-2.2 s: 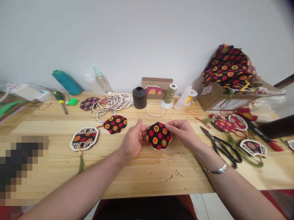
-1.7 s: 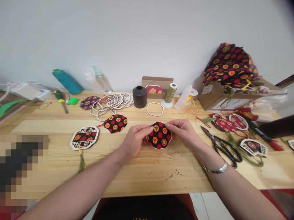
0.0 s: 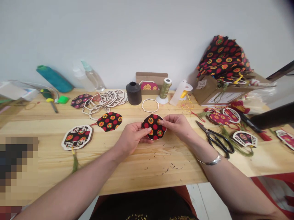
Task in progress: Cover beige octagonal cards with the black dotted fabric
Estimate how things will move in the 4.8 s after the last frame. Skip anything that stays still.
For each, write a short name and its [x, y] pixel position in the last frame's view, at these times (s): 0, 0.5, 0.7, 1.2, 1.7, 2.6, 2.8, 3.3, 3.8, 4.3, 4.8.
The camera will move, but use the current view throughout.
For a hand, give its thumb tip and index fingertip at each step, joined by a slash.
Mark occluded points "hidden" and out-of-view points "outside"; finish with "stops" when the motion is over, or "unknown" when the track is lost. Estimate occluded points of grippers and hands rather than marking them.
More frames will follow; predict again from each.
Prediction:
beige octagonal card with black dotted fabric on one side: [154, 127] [152, 126] [155, 130] [154, 128] [154, 130] [154, 132] [155, 133] [156, 130] [156, 129] [154, 124] [153, 123]
left hand: [154, 128]/[155, 128] [151, 125]/[153, 124] [153, 128]/[156, 124] [154, 127]/[154, 124] [155, 128]/[154, 126] [154, 129]/[154, 130] [154, 128]/[155, 131] [153, 130]/[155, 123] [151, 124]/[153, 122] [152, 128]/[148, 117] [157, 135]/[146, 112]
right hand: [158, 120]/[161, 126] [163, 114]/[162, 126] [160, 120]/[162, 129] [160, 118]/[162, 127] [158, 123]/[163, 128] [158, 123]/[161, 126] [158, 124]/[161, 126] [161, 122]/[162, 124] [162, 121]/[163, 123] [159, 124]/[162, 130] [158, 126]/[161, 130]

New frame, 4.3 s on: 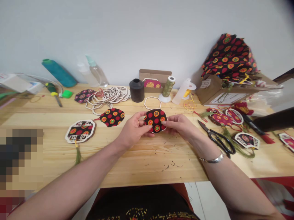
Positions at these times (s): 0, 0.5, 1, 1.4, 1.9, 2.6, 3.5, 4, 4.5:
left hand: [154, 125]/[150, 114] [159, 132]/[148, 110] [157, 130]/[155, 116] [155, 130]/[155, 117] [155, 129]/[154, 117] [155, 128]/[153, 116] [156, 133]/[157, 118] [155, 135]/[158, 120] [157, 125]/[155, 120]
right hand: [161, 122]/[164, 127] [160, 124]/[162, 127] [160, 125]/[163, 128] [160, 128]/[162, 129] [162, 119]/[163, 127] [163, 125]/[161, 126] [159, 122]/[160, 119] [161, 121]/[163, 125] [163, 118]/[164, 121]

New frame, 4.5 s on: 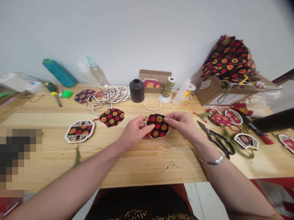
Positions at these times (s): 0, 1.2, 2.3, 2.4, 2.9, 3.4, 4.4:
beige octagonal card with black dotted fabric on one side: [157, 126] [159, 124] [157, 125] [156, 125] [154, 122] [158, 127] [160, 134]
left hand: [157, 125]/[154, 120] [155, 122]/[156, 123] [157, 128]/[157, 121] [157, 128]/[157, 122] [155, 125]/[154, 118] [158, 130]/[158, 123] [160, 136]/[163, 125]
right hand: [163, 119]/[164, 121] [166, 117]/[166, 119] [159, 121]/[163, 128] [158, 122]/[162, 128] [161, 121]/[165, 124] [178, 103]/[181, 118] [156, 123]/[167, 102]

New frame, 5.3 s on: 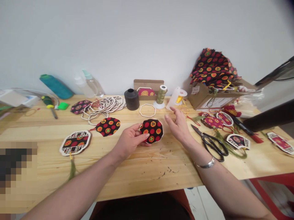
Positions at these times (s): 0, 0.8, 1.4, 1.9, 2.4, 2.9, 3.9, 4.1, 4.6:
right hand: [165, 116]/[168, 108] [152, 129]/[161, 107] [150, 138]/[157, 111] [149, 136]/[157, 109] [150, 139]/[156, 111] [156, 149]/[157, 111] [156, 129]/[163, 135] stops

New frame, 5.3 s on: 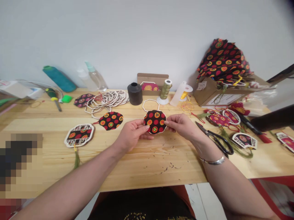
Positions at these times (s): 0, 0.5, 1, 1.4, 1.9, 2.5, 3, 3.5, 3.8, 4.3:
beige octagonal card with black dotted fabric on one side: [155, 122] [153, 126] [157, 133] [157, 134] [159, 138] [155, 128] [154, 126] [156, 127] stops
left hand: [152, 126]/[154, 123] [152, 122]/[152, 123] [155, 129]/[158, 126] [155, 130]/[159, 130] [158, 134]/[162, 133] [153, 124]/[154, 124] [152, 124]/[152, 124] [153, 125]/[154, 125] stops
right hand: [163, 121]/[166, 128] [163, 125]/[166, 132] [158, 124]/[158, 126] [167, 112]/[166, 117] [157, 123]/[159, 115] [161, 118]/[163, 112] [152, 129]/[162, 104] [151, 129]/[162, 104] [156, 122]/[168, 101] [170, 110]/[169, 106]

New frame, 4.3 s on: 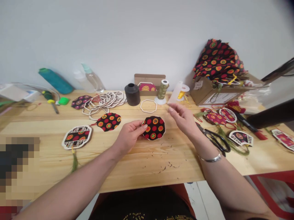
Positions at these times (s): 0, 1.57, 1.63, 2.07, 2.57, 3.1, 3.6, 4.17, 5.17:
beige octagonal card with black dotted fabric on one side: [153, 128] [155, 128] [155, 127] [155, 134] stops
black dotted fabric piece: [108, 122] hidden [139, 127] [145, 150] [142, 138] [137, 132] [142, 128] hidden hidden
translucent white glue bottle: [175, 93] [175, 93] [175, 93] [175, 93] [174, 94] [181, 89] [174, 107] [177, 111] [183, 108]
right hand: [168, 110]/[166, 106] [159, 125]/[157, 113] [158, 128]/[155, 115] [168, 110]/[169, 117] [168, 99]/[173, 93] [169, 100]/[169, 96] [179, 114]/[176, 96] [175, 135]/[179, 106] [177, 111]/[174, 103]

